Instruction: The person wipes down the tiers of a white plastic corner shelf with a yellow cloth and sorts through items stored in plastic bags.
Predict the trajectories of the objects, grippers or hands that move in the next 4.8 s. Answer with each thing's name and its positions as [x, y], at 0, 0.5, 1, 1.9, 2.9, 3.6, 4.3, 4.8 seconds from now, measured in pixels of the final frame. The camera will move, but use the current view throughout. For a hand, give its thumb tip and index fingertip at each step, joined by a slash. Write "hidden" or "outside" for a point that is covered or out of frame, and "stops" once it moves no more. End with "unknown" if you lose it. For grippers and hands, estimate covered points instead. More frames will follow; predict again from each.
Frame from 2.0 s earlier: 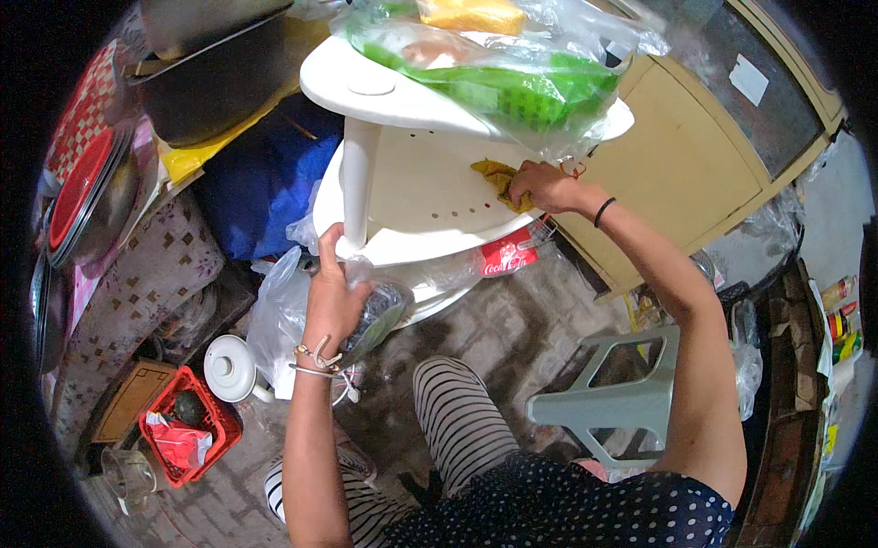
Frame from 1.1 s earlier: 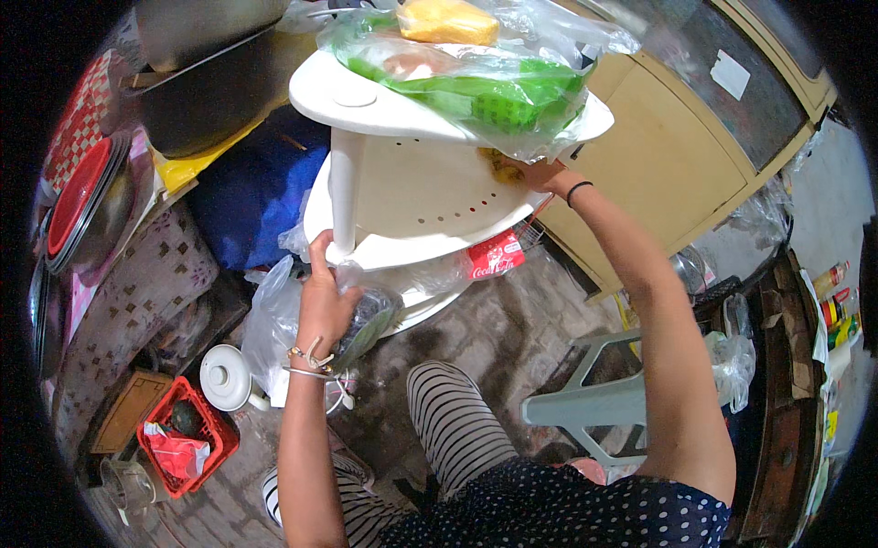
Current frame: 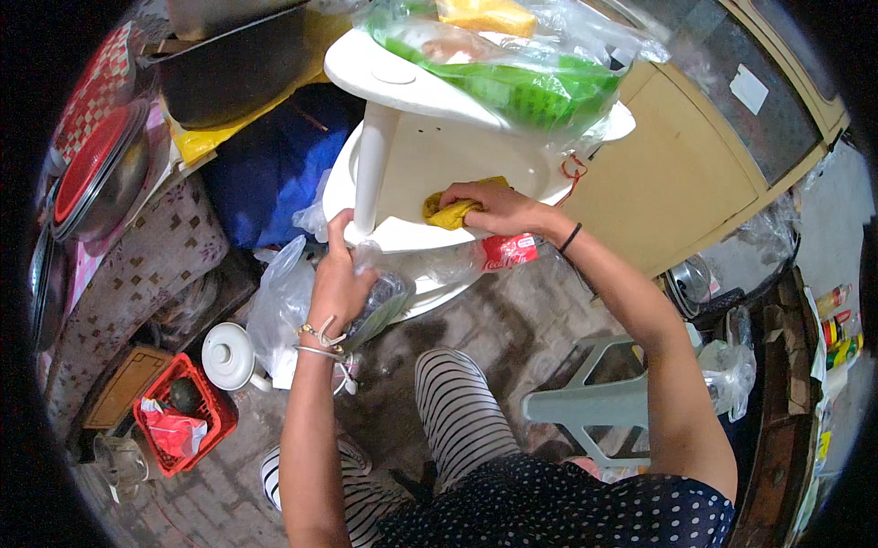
yellow cloth: [456, 207] [437, 207] [515, 187] [516, 178] [593, 355] [579, 354] [572, 354] [582, 349]
clear bag of dark items with a yellow-green label: [380, 301] [381, 299] [384, 299] [368, 308] [432, 330] [423, 173] [429, 187] [429, 187]
left hand: [376, 272]/[349, 213] [377, 271]/[353, 214] [378, 270]/[352, 214] [369, 272]/[339, 214] [432, 306]/[437, 289] [455, 209]/[461, 197] [533, 228]/[573, 207] [439, 282]/[442, 273]
right hand: [476, 221]/[453, 208] [452, 217]/[431, 203] [533, 203]/[516, 192] [507, 168]/[514, 157] [611, 347]/[607, 331] [599, 349]/[594, 335] [595, 346]/[590, 333] [609, 342]/[601, 327]

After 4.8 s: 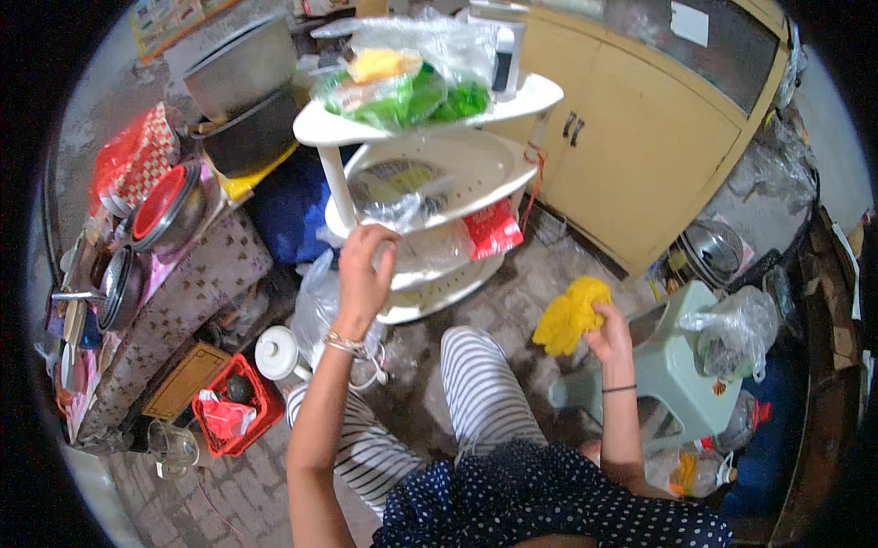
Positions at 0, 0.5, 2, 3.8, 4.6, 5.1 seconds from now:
yellow cloth: [571, 315] [516, 300] [486, 319] [567, 304] [599, 313] [736, 408]
clear bag of pale yellow food: hidden hidden hidden [439, 372] [393, 377] [392, 389]
left hand: [390, 248]/[391, 241] [373, 283]/[368, 274] [429, 301]/[429, 288] [401, 345]/[417, 337] [359, 346]/[372, 338] [359, 342]/[372, 341]
right hand: [596, 303]/[589, 292] [540, 286]/[527, 273] [504, 312]/[490, 304] [577, 312]/[572, 297] [608, 314]/[608, 290] [750, 411]/[758, 391]

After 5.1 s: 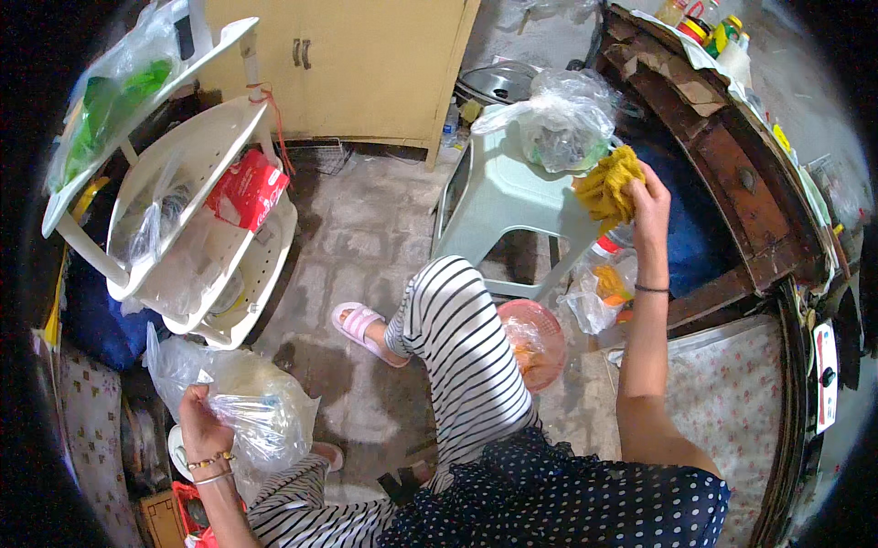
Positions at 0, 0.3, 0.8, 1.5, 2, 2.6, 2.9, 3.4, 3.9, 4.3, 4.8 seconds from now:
yellow cloth: [608, 186] [583, 198] stops
clear bag of pale yellow food: [263, 408] [253, 395] [252, 386] [242, 358] [273, 360] [252, 385] [267, 372] [259, 363] [237, 385] [213, 412] [262, 396]
knotted clear bag of brown items: [565, 121] [565, 121] [568, 97] [230, 111] [225, 118] stops
clear bag of green and white packets: [587, 151] [587, 151] [587, 151] [587, 151] [558, 139] [497, 85] [245, 125] [158, 164] [144, 177] stops
bunch of crumpled plastic bags with red print: [189, 271] [189, 271] [189, 271] [189, 271] [189, 271] [189, 271] [189, 271] [189, 271] [189, 271] [177, 278] [222, 277]
left hand: [203, 388]/[212, 377] [197, 384]/[206, 371] [192, 373]/[192, 365] [184, 346]/[185, 334] [200, 341]/[203, 328] [196, 363]/[190, 354] [204, 356]/[201, 346] [212, 343]/[207, 337] [207, 355]/[204, 350] [204, 361]/[203, 353] [221, 342]/[234, 336]
right hand: [626, 182]/[621, 161] [575, 176]/[601, 147] [594, 90]/[599, 72] [250, 99]/[254, 78] [560, 128]/[595, 103] [534, 73]/[531, 73] [277, 82]/[274, 81] [176, 115]/[179, 122] [207, 288]/[195, 243] [193, 287]/[183, 256] [250, 261]/[241, 251]

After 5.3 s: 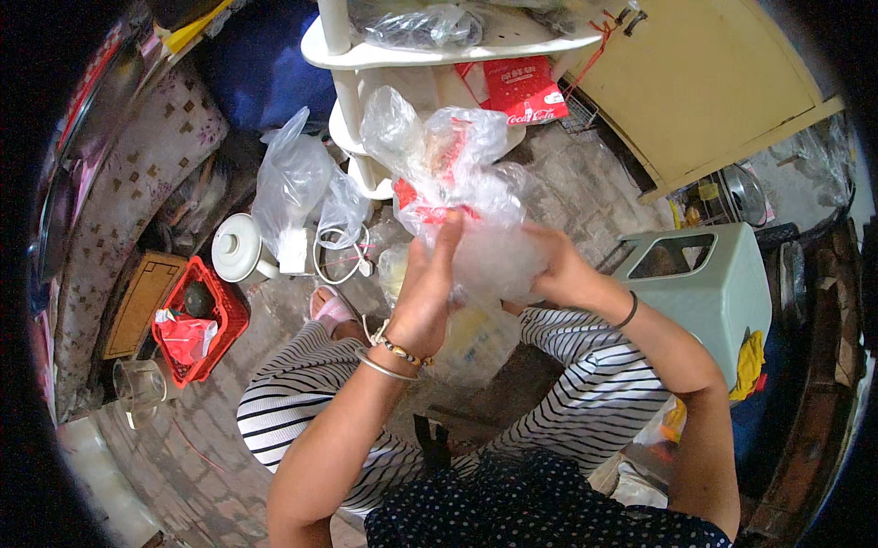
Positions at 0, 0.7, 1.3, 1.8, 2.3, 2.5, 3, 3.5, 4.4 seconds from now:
clear bag of pale yellow food: [464, 336] [450, 354] [432, 359] [416, 356] [414, 364] stops
bunch of crumpled plastic bags with red print: [460, 199] [461, 237] [437, 244] [405, 237] [393, 239] [392, 234] [396, 238] stops
small clear bag of whitish pieces: [390, 126] [405, 161] [536, 150] [570, 149] [558, 145] [552, 144] [549, 140] [550, 146] [559, 144]
left hand: [446, 214]/[463, 223] [461, 274]/[440, 243] [422, 274]/[412, 254] [405, 274]/[389, 252] [396, 269]/[389, 250] [392, 266]/[388, 248] [391, 270]/[389, 253] stops
right hand: [515, 284]/[495, 239] [538, 278]/[521, 238] [559, 146]/[544, 127] [572, 135]/[537, 130] [551, 134]/[510, 130] [546, 132]/[508, 130] [550, 133]/[491, 136] [556, 138]/[478, 138] [552, 145]/[487, 138]

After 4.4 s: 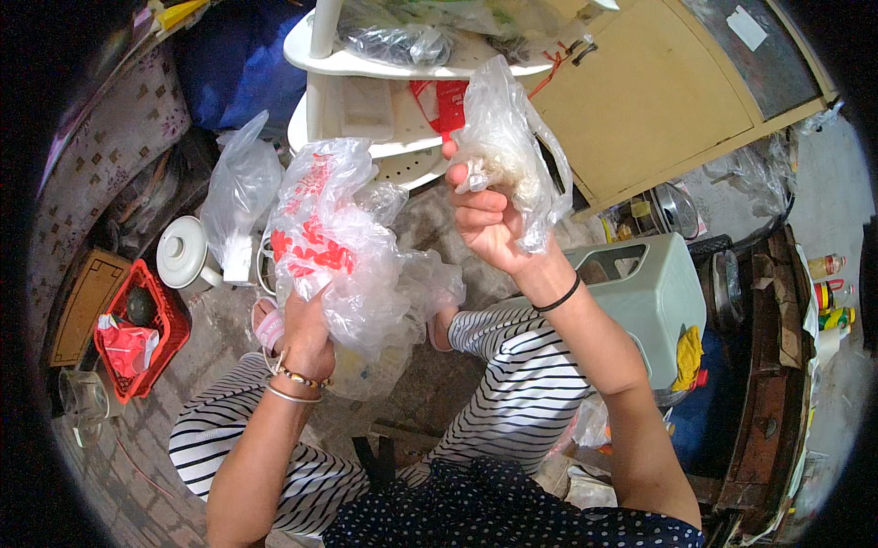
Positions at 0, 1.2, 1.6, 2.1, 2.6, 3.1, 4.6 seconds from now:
bunch of crumpled plastic bags with red print: [346, 247] [340, 236] [352, 244] [366, 244] [379, 253] [376, 256] [390, 255]
left hand: [342, 278]/[338, 264] [340, 258]/[341, 252] [363, 273]/[353, 250] [345, 271]/[343, 249] [350, 278]/[353, 257] [342, 277]/[348, 257] [343, 277]/[347, 262]
right hand: [504, 155]/[446, 147] [411, 240]/[401, 207] [395, 272]/[385, 241] [500, 157]/[501, 130] [509, 151]/[508, 134] [505, 163]/[506, 131] [525, 154]/[517, 135]

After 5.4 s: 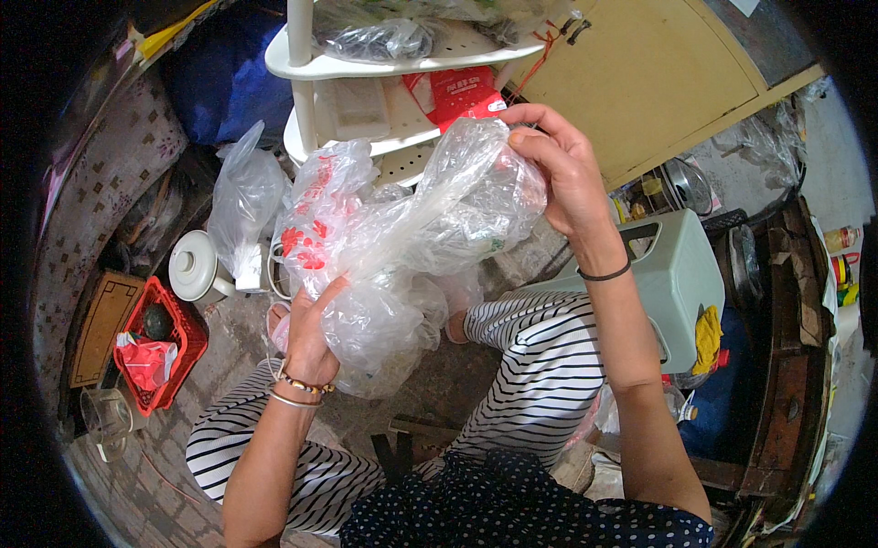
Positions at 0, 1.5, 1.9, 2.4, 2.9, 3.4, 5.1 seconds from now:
clear bag of pale yellow food: hidden [375, 369] [367, 370] [352, 360] hidden hidden [322, 321]
bunch of crumpled plastic bags with red print: [387, 253] [356, 243] [338, 240] [290, 263] [298, 267] [338, 284] [296, 178]
clear plastic clamshell box: [351, 108] [351, 108] [351, 108] [351, 108] [351, 108] [357, 108] [262, 229]
left hand: [343, 277]/[346, 261] [336, 272]/[336, 257] [323, 262]/[322, 250] [289, 272]/[300, 263] [263, 292]/[280, 284] [308, 299]/[316, 295] [243, 232]/[270, 233]
right hand: [517, 138]/[505, 120] [450, 210]/[454, 153] [421, 186]/[417, 175] [343, 292]/[335, 276] [368, 136]/[391, 125] [363, 114]/[388, 86] [632, 205]/[648, 185]

